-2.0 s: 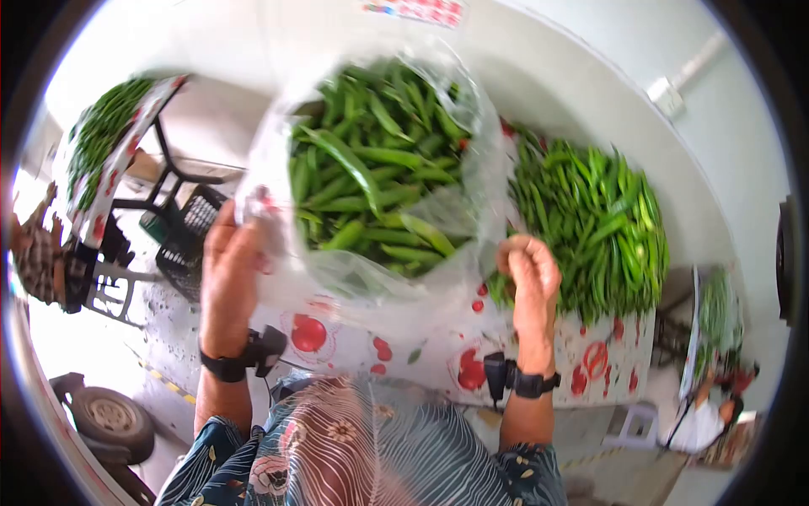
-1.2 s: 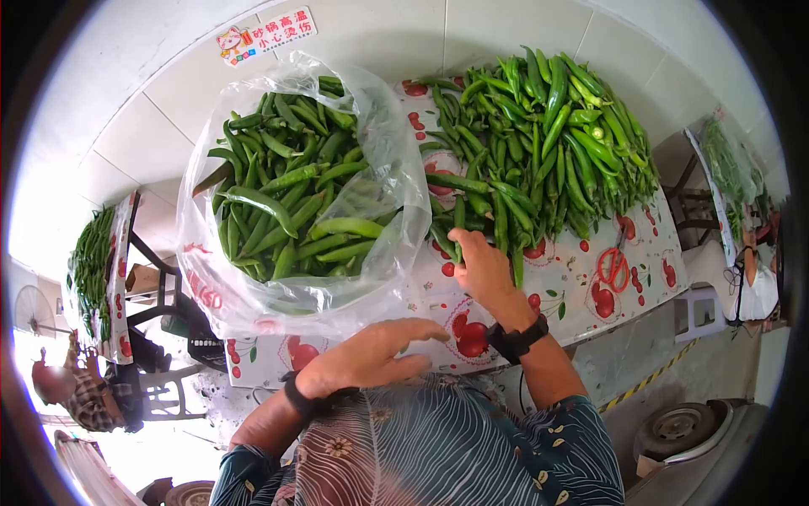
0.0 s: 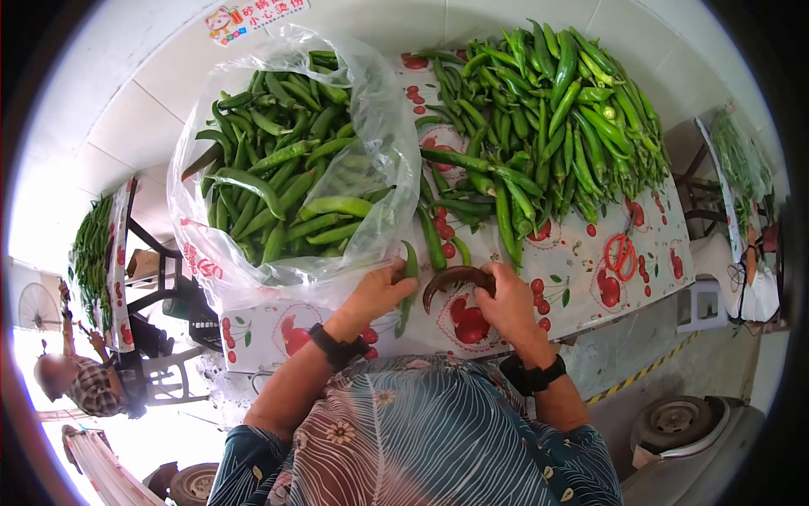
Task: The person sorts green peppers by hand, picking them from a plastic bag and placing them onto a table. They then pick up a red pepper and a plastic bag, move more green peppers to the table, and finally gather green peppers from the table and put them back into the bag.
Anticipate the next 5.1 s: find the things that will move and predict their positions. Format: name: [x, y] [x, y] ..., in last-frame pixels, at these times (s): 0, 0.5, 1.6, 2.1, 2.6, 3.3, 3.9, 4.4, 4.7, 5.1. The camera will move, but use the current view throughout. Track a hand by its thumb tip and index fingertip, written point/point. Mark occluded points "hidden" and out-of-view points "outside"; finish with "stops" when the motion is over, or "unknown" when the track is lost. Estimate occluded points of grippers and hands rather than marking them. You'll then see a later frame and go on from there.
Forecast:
curved dark red pepper: [455, 275] [434, 281] [438, 289] stops
slim green pepper: [407, 286] [402, 288] [403, 284] [403, 285] [415, 271] [412, 259] [292, 171] hidden hidden hidden
pair of long green peppers: hidden hidden [475, 167] [471, 163] [521, 175] [441, 230] [323, 168] hidden hidden hidden
left hand: [413, 283]/[414, 273] [406, 283]/[412, 277] [405, 280]/[409, 276] [406, 280]/[411, 275] [411, 294]/[416, 280] [436, 263]/[443, 242] [302, 197]/[343, 170] [187, 195]/[223, 171] [184, 198]/[205, 166] [365, 265]/[386, 248]
right hand: [481, 289]/[488, 265] [464, 291]/[463, 272] [441, 186]/[447, 171] [469, 180]/[468, 155] [541, 175]/[542, 154] [443, 239]/[438, 214] [450, 240]/[435, 206] [479, 218]/[474, 206] [448, 172]/[444, 161] [426, 160]/[423, 152]

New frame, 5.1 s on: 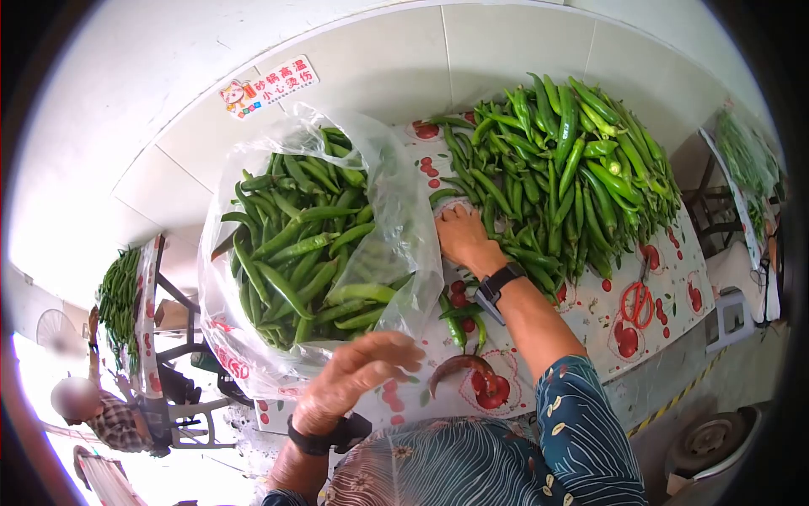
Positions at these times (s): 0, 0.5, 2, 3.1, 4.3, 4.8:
curved dark red pepper: [460, 362] [460, 362] [460, 362] [460, 362] [453, 365] [432, 368]
green pepper: hidden hidden [473, 248] [313, 264] hidden hidden
left hand: [387, 366]/[407, 342] [399, 360]/[408, 336] [429, 384]/[437, 363] [299, 279]/[322, 264] [427, 388]/[435, 378] [404, 388]/[407, 384]
right hand: [443, 237]/[440, 228] [437, 207]/[433, 191] [504, 253]/[503, 236] [466, 329]/[457, 315] [521, 321]/[528, 294] [525, 319]/[526, 290]

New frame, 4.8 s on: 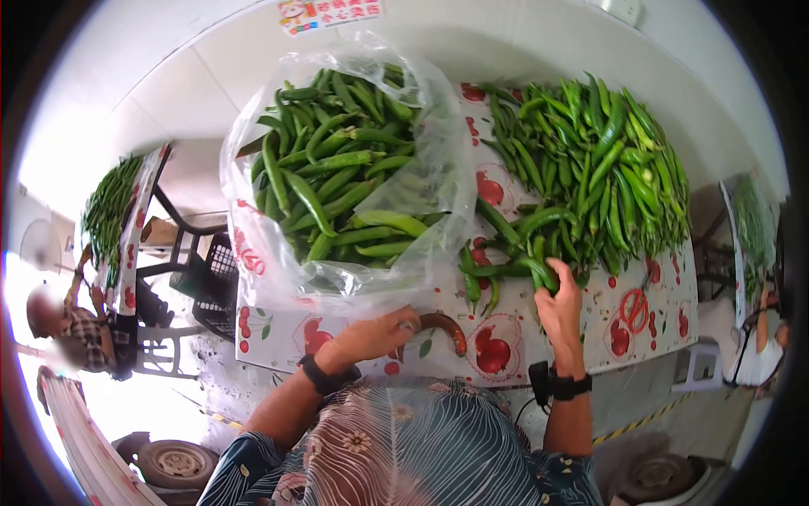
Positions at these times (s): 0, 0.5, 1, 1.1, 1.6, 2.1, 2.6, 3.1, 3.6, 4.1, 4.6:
curved dark red pepper: [436, 320] [431, 323] [429, 325] [426, 323] [430, 326] [434, 325] [419, 329] hidden hidden hidden [399, 346]
handful of green peppers: [533, 269] [503, 284] [486, 280] [487, 280] [482, 288] [517, 287] [499, 294] [490, 333] [491, 292] [495, 289] [455, 258]
left hand: [408, 334]/[411, 330] [416, 327]/[417, 328] [409, 331]/[416, 323] [409, 329]/[416, 320] [411, 326]/[420, 320] [416, 324]/[429, 316] [408, 340]/[419, 330] [448, 342]/[460, 308] [479, 312]/[487, 280] [517, 300]/[518, 291] [474, 246]/[483, 250]
right hand: [541, 288]/[548, 260] [507, 305]/[522, 268] [480, 294]/[496, 259] [484, 299]/[498, 261] [485, 303]/[494, 263] [514, 296]/[516, 259] [502, 318]/[495, 276] [486, 366]/[477, 323] [501, 274]/[503, 252] [518, 267]/[503, 240] [532, 300]/[489, 255]

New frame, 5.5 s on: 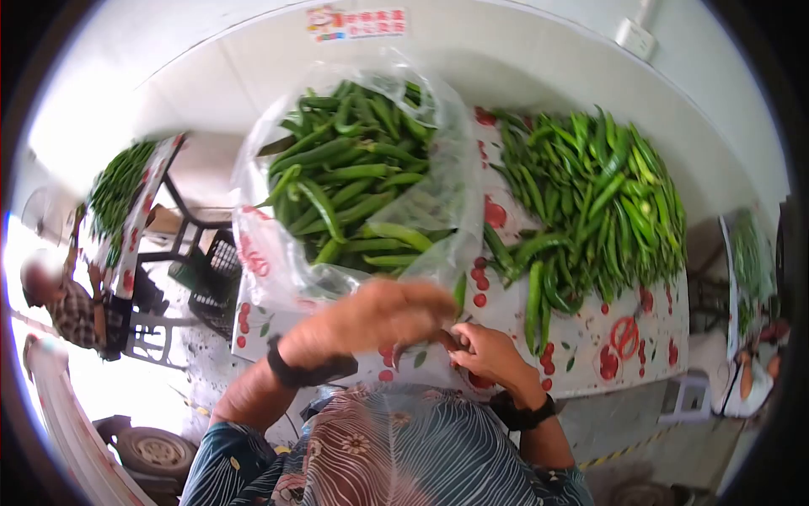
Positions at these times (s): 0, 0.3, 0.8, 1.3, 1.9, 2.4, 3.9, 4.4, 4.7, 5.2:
curved dark red pepper: [436, 336] [450, 342] [418, 320] [427, 322] [461, 341] [449, 333] [414, 168] [421, 165] [426, 163] [432, 161]
long dark green pepper: [498, 248] [498, 248] [498, 248] [501, 242] [545, 239] [451, 256] hidden hidden hidden hidden
left hand: [431, 332]/[450, 303] [427, 350]/[448, 328] [409, 333]/[431, 318] [431, 337]/[432, 323] [456, 313]/[470, 302] [463, 293]/[475, 272] [416, 144]/[407, 131] [435, 155]/[424, 135] [430, 175]/[433, 156] [422, 294]/[456, 245]
right hand: [456, 354]/[458, 329] [466, 349]/[467, 328] [471, 303]/[479, 277] [507, 274]/[517, 251] [571, 277]/[566, 260] [475, 333]/[478, 300] [549, 153]/[541, 142] [544, 140]/[532, 133] [548, 148]/[538, 134] [579, 197]/[574, 189]

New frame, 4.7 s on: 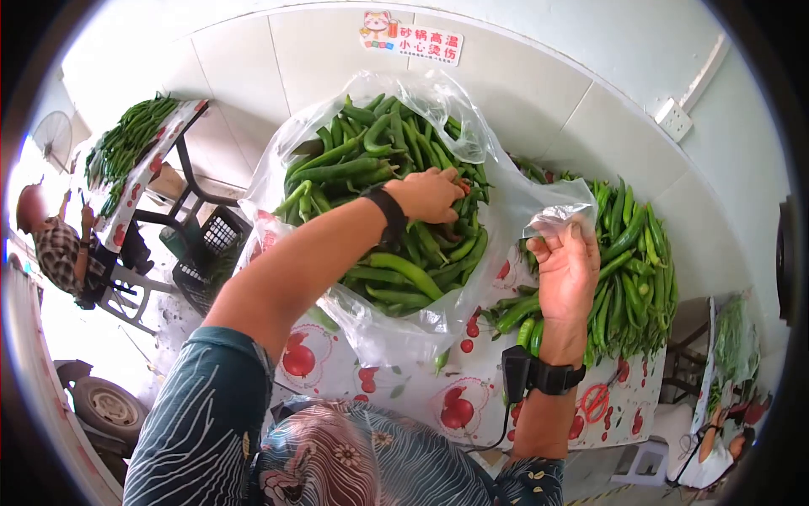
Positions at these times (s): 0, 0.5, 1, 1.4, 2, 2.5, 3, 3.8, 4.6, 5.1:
bunch of thick green peppers: hidden hidden [533, 309] [533, 309] [533, 309] [533, 309] [518, 309] [431, 373] [437, 404] [305, 237]
slender light green pepper: [523, 357] [523, 357] [523, 357] [501, 346] [472, 386] [450, 386] [450, 386] [450, 386] [469, 376] [470, 383]
left hand: [449, 217]/[455, 198] [427, 348]/[470, 309] [447, 381]/[468, 361] [406, 386]/[413, 377] [402, 384]/[414, 372] [425, 369]/[458, 340] [388, 398]/[433, 353] [375, 388]/[392, 379] [431, 426]/[454, 399] [278, 241]/[334, 187]
right hand: [575, 229]/[569, 212] [589, 276]/[585, 266] [525, 362]/[542, 342] [453, 360]/[457, 341] [506, 351]/[512, 338] [486, 361]/[486, 345] [533, 311]/[541, 292] [430, 399]/[454, 363] [492, 389]/[507, 367] [506, 358]/[516, 338]

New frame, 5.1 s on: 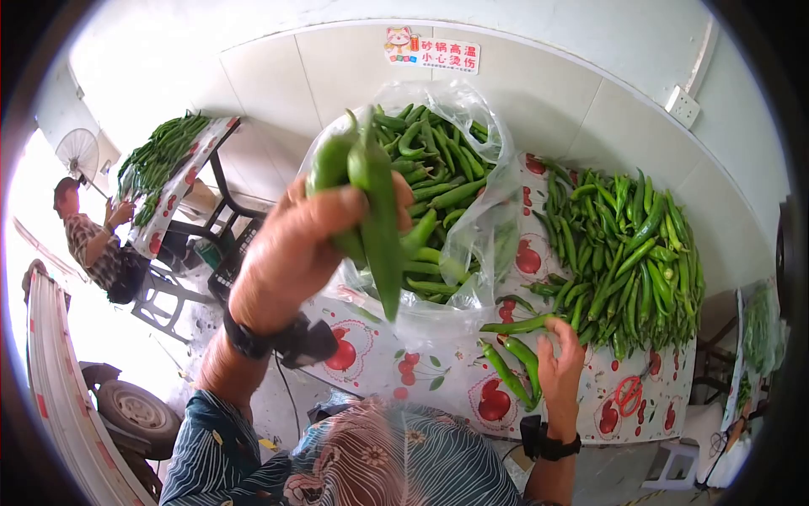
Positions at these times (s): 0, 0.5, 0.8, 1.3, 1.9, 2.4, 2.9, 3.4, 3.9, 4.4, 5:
bunch of thick green peppers: [364, 202] [398, 154] [408, 154] hidden hidden hidden hidden hidden hidden hidden hidden
curved green pepper: [526, 363] [526, 363] [526, 363] [526, 363] [526, 363] [526, 363] [526, 363] [519, 353] [595, 353] [462, 168] [416, 202]
slender light green pepper: [506, 374] [506, 374] [506, 374] [506, 374] [506, 374] [506, 374] [506, 374] [507, 359] [578, 382] [475, 206] [379, 202]
left hand: [350, 192]/[387, 164] [394, 119]/[409, 117] [409, 117]/[419, 121] [466, 183]/[456, 172] [466, 156]/[466, 136] [448, 178]/[465, 163] [460, 265]/[492, 236] [426, 411]/[465, 381] [427, 392]/[457, 359] [380, 362]/[405, 325] [433, 411]/[460, 389]
right hand: [540, 342]/[549, 323] [455, 261]/[447, 240] [555, 207]/[556, 195] [597, 197]/[590, 189] [611, 209]/[609, 199] [614, 230]/[610, 222] [588, 289]/[587, 281] [515, 379]/[531, 348] [578, 375]/[596, 332] [472, 191]/[487, 153] [595, 291]/[594, 277]

